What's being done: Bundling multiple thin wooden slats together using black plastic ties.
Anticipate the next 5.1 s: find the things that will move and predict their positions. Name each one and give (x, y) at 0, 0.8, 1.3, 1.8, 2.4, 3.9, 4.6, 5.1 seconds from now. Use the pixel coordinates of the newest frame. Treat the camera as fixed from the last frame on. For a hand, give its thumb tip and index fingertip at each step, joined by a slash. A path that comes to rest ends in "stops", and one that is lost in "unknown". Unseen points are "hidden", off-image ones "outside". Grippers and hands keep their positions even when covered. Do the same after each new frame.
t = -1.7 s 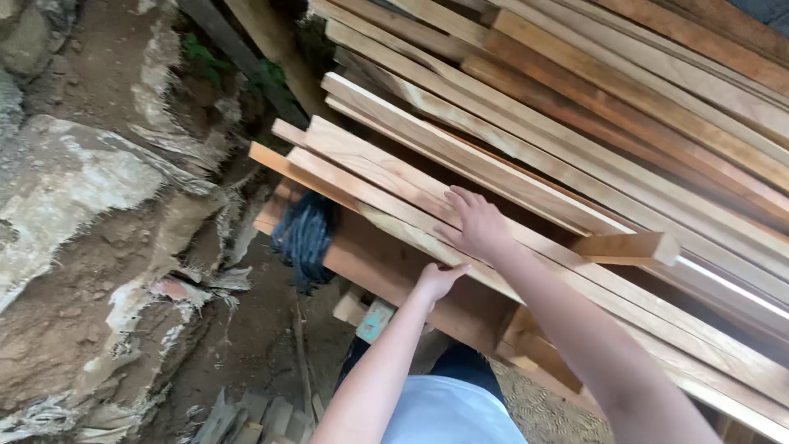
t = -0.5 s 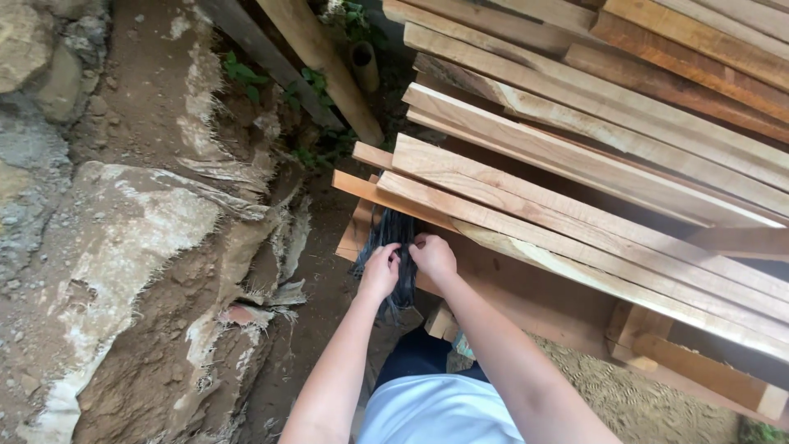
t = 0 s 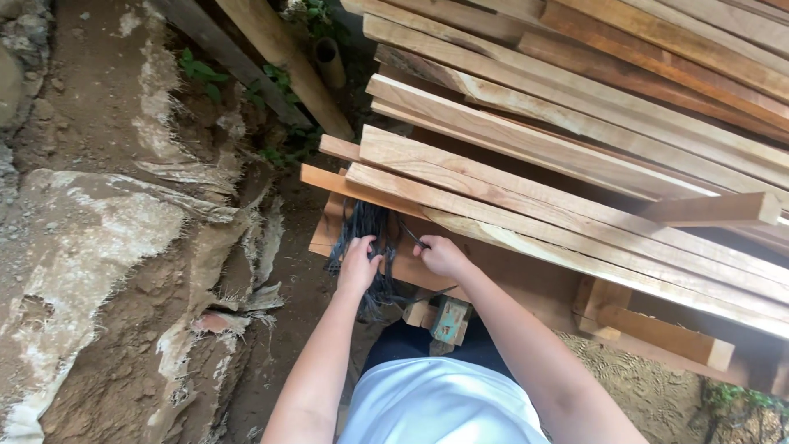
black plastic tie strip: (415, 241) (454, 286) (516, 199) (543, 237) (551, 278) hidden hidden hidden
left hand: (380, 260)/(375, 240) (378, 260)/(375, 241) (379, 256)/(371, 244) (552, 215)/(574, 214) (464, 343)/(450, 338) (493, 269)/(483, 263) (499, 273)/(494, 268) (509, 282)/(508, 279)
right hand: (425, 253)/(415, 257) (474, 269)/(470, 280) (531, 209)/(514, 217) (566, 247)/(560, 255) (622, 261)/(610, 261) (572, 192)/(562, 193) (581, 175)/(567, 195) (582, 173)/(567, 205)

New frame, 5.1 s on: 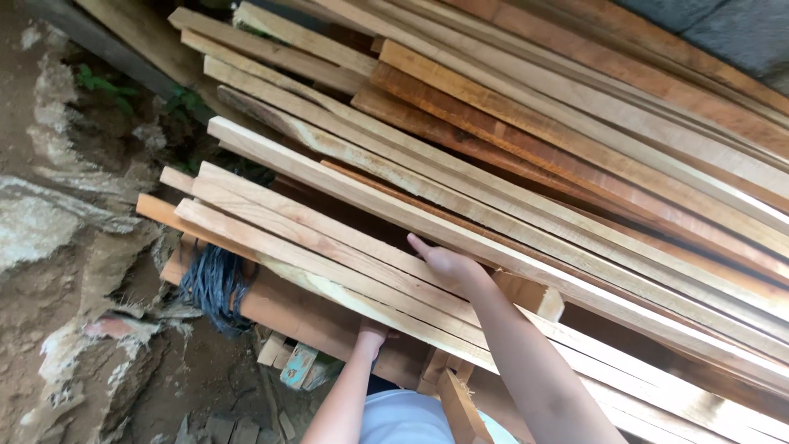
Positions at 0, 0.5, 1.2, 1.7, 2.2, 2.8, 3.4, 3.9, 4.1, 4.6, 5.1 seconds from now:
black plastic tie strip: hidden (435, 244) (421, 281) (415, 287) (391, 322) (407, 359) (428, 330) (427, 329) (427, 327) (394, 335) (393, 333)
left hand: (382, 327)/(386, 323) (412, 336)/(409, 338) (410, 328)/(393, 327) (413, 305)/(417, 311) (401, 325)/(398, 312) (389, 373)/(382, 393) (438, 305)/(435, 293) (436, 306)/(434, 296) (438, 314)/(437, 306) (406, 334)/(406, 329) (405, 334)/(405, 329)
right hand: (412, 232)/(420, 259) (441, 251)/(440, 242) (420, 311)/(412, 306) (457, 293)/(444, 283) (437, 266)/(433, 256) (462, 260)/(459, 268) (451, 269)/(458, 269) (432, 259)/(448, 263) (433, 250)/(448, 267) (425, 250)/(434, 260) (411, 239)/(421, 253)

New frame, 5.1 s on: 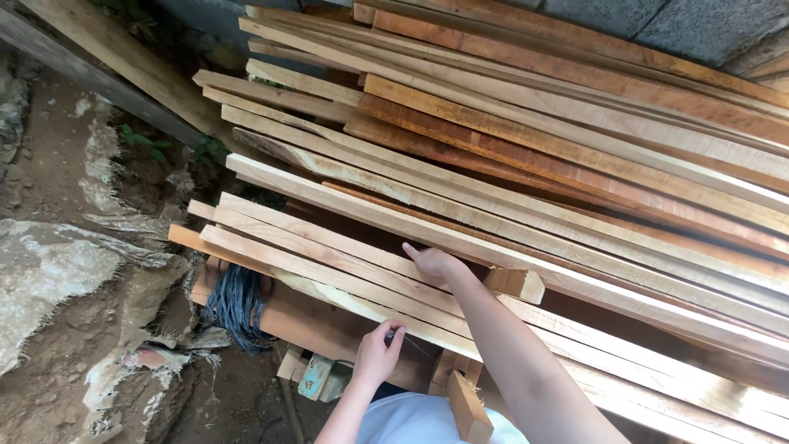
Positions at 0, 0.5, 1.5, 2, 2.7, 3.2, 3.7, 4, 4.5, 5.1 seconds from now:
black plastic tie strip: (392, 334) (392, 334) (452, 249) (423, 276) (399, 351) (387, 356) (420, 272) (421, 297) (432, 288) (386, 303)
left hand: (401, 332)/(402, 328) (400, 331)/(400, 328) (430, 302)/(415, 282) (422, 279)/(430, 280) (383, 361)/(379, 393) (369, 378)/(367, 390) (422, 309)/(410, 325) (441, 256)/(430, 266) (412, 290)/(416, 286) (396, 322)/(400, 350)
right hand: (406, 245)/(418, 260) (408, 244)/(419, 256) (453, 284)/(440, 264) (447, 289)/(442, 256) (447, 265)/(443, 267) (451, 249)/(443, 252) (428, 279)/(424, 279) (430, 290)/(424, 292) (443, 259)/(445, 275) (463, 241)/(452, 245)

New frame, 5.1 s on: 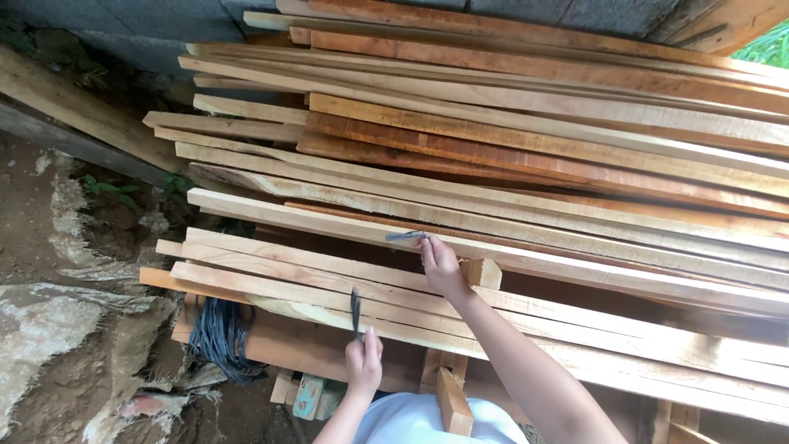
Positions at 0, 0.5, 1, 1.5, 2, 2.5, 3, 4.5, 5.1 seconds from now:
black plastic tie strip: (356, 316) (399, 245) (380, 267) (408, 249) (401, 279) (402, 259) (396, 295) stops
left hand: (370, 333)/(379, 359) (391, 300)/(405, 316) (376, 276)/(397, 294) (389, 321)/(396, 335) (405, 276)/(408, 257) (416, 282)/(428, 269) (417, 250)/(403, 268) (407, 272)/(406, 276) (403, 268)/(404, 278)
right hand: (422, 242)/(413, 247) (402, 244)/(390, 252) (414, 265)/(397, 241) (412, 266)/(407, 265) (401, 292)/(406, 294) (412, 257)/(407, 264) (407, 272)/(400, 274) (408, 252)/(407, 264) (408, 269)/(405, 268)

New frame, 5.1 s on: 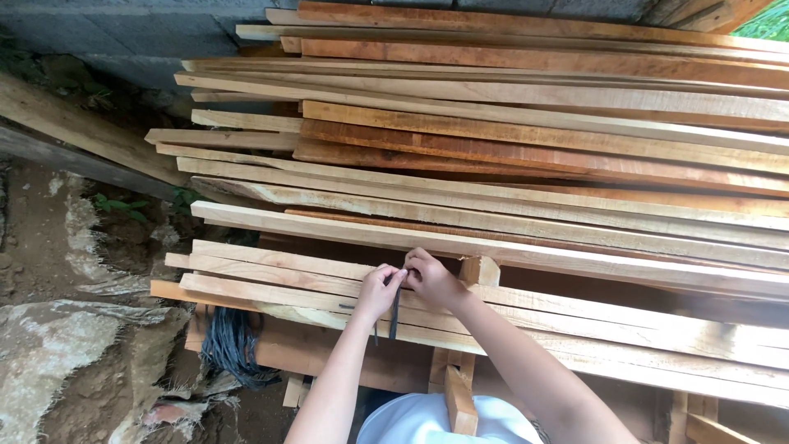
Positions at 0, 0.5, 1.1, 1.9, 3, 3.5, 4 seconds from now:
left hand: (404, 273)/(405, 284) (402, 271)/(399, 279) (401, 268)/(399, 288) (402, 302)/(403, 321) (405, 299)/(406, 318) (395, 300)/(403, 314) (395, 301)/(398, 324)
right hand: (409, 275)/(405, 274) (411, 282)/(406, 275) (402, 261)/(401, 263) (410, 264)/(412, 266) (403, 258)/(405, 263) stops

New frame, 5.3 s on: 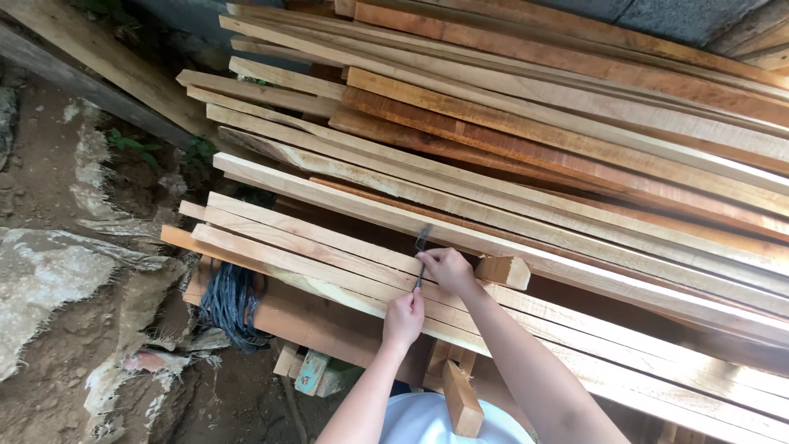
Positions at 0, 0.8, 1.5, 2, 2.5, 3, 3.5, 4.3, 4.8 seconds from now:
black plastic tie strip: (418, 281) (415, 285) (425, 267) (416, 285) (421, 263) (422, 263) (417, 279) (408, 291) (410, 282)
left hand: (419, 292)/(419, 317) (412, 259)/(417, 278) (418, 270)/(419, 278) (425, 270)/(422, 282) (423, 266)/(420, 280) (419, 271)/(415, 282) (391, 286)/(397, 300) (403, 318)/(399, 341) (397, 319)/(395, 342)
right hand: (422, 257)/(420, 261) (425, 251)/(425, 261) (427, 253)/(422, 260) (427, 253)/(426, 259) (427, 259)/(425, 262) (424, 252)/(423, 257) (424, 243)/(421, 249) (422, 241)/(424, 243) (420, 250)/(422, 258)

